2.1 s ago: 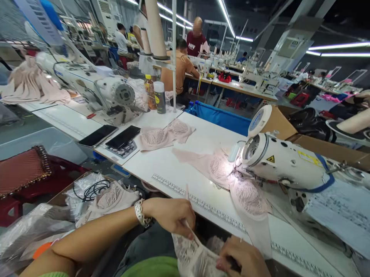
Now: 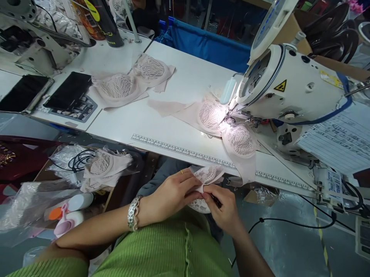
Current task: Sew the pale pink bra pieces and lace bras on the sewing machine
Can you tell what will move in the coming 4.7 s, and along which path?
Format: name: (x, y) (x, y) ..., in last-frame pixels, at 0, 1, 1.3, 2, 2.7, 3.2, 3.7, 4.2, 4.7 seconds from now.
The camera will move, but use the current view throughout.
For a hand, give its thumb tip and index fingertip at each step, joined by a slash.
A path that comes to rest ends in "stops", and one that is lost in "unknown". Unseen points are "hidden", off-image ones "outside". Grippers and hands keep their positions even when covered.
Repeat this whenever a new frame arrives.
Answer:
pale pink lace bra with trim: (205, 185) (198, 181) (197, 180) (201, 188) stops
orange-handled thread snips: (216, 201) (236, 194) (234, 189) (221, 193) (230, 187) hidden hidden hidden hidden
left hand: (201, 192)/(202, 189) (180, 170)/(180, 170) (180, 168)/(181, 169) (207, 193)/(203, 199) (202, 184)/(191, 189) (212, 184)/(204, 190) (212, 179)/(208, 184) (210, 181)/(206, 188) (208, 175)/(207, 179)
right hand: (204, 192)/(199, 197) (224, 184)/(229, 195) (222, 181)/(220, 180) (205, 191)/(208, 191) (215, 183)/(219, 189) (213, 180)/(215, 179) (221, 179)/(212, 184) (210, 178)/(213, 183) (221, 182)/(213, 183)

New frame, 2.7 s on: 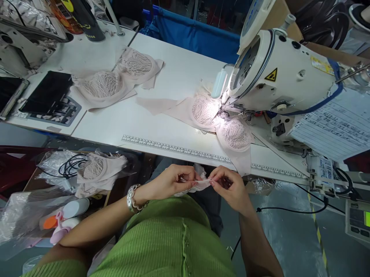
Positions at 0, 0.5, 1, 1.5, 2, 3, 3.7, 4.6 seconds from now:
pale pink lace bra with trim: (198, 183) (197, 186) (196, 185) (198, 186) (196, 184) (209, 195) (198, 179) (198, 179)
orange-handled thread snips: (225, 182) hidden hidden hidden hidden hidden hidden (227, 132)
left hand: (198, 182)/(186, 188) (208, 180)/(200, 187) (207, 176)/(204, 181) (205, 178)/(202, 185) (203, 172)/(203, 176) (198, 191)/(188, 189) (214, 127)/(214, 132) (206, 120)/(215, 124)
right hand: (211, 179)/(215, 185) (208, 177)/(210, 175) (217, 175)/(208, 180) (206, 175)/(208, 179) (216, 178)/(209, 179) unknown

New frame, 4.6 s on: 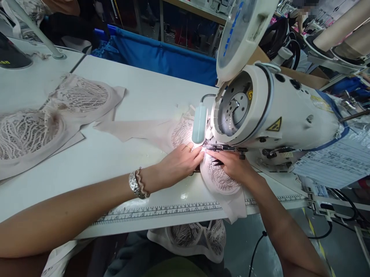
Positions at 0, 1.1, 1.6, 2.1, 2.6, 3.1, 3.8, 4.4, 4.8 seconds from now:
pale pink lace bra piece: (202, 155) (201, 152) (204, 153) (200, 155) (197, 158) (194, 156) (188, 149) stops
left hand: (190, 157)/(202, 158) (193, 147)/(198, 151) (205, 174)/(202, 156) (195, 155)/(200, 157) (190, 149)/(201, 153) (201, 163)/(204, 168) unknown
right hand: (225, 161)/(205, 150) (219, 161)/(209, 157) (221, 159)/(208, 153) (219, 157)/(206, 151) (222, 157)/(206, 152) (218, 158)/(207, 161) (217, 158)/(204, 158) (215, 158)/(205, 160) (219, 158)/(205, 161)

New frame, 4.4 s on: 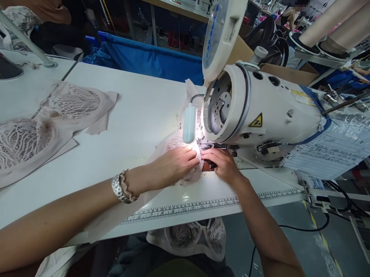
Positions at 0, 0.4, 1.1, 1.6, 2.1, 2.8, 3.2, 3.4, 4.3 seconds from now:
pale pink lace bra piece: (183, 148) (183, 150) (182, 145) (182, 145) (181, 144) (178, 140) (178, 138) (178, 137) (176, 133)
left hand: (193, 167)/(195, 170) (205, 213)/(195, 216) (187, 175)/(198, 166) (190, 166)/(201, 163) (189, 170)/(202, 161) (188, 166)/(198, 165) (197, 168)/(194, 164) (192, 159)/(197, 161) (192, 156)/(191, 155)
right hand: (210, 157)/(200, 159) (214, 157)/(200, 160) (213, 158)/(202, 161) (212, 158)/(201, 160) (210, 159)/(199, 160) (212, 160)/(203, 168) (209, 160)/(201, 163) (209, 160)/(200, 163) (210, 158)/(198, 158)

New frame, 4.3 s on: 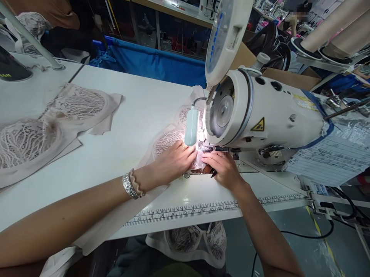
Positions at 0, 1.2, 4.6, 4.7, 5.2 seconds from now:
pale pink lace bra piece: (177, 135) (176, 125) (177, 118) stops
pale pink lace bra piece: (52, 125) (52, 125) (171, 179) (177, 184) (211, 196)
orange-handled thread snips: (213, 173) (214, 170) (187, 198) (194, 196) (225, 179)
left hand: (193, 159)/(192, 157) (191, 149)/(196, 156) (140, 134)/(135, 127) (122, 128)/(120, 125) (203, 194)/(211, 177)
right hand: (211, 161)/(200, 161) (218, 162)/(201, 157) (181, 204)/(183, 198) (192, 199)/(190, 197) (225, 182)/(229, 191)

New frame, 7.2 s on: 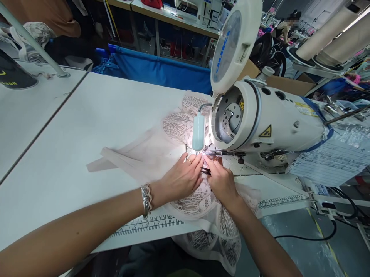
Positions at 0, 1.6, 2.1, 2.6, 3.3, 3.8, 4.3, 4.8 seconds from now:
pale pink lace bra piece: (207, 199) (204, 187) (204, 188) (204, 181) (205, 179) (205, 177) stops
orange-handled thread snips: (206, 171) (206, 164) (217, 191) (215, 175) (214, 173) (215, 170) (222, 174) (220, 177)
left hand: (204, 176)/(204, 160) (195, 166)/(199, 169) unknown
right hand: (213, 168)/(204, 157) (212, 162)/(205, 161) (214, 184)/(218, 192) (221, 175)/(206, 158) (221, 171)/(205, 160) (215, 164)/(204, 162) (221, 171)/(215, 166) (226, 169)/(208, 166)

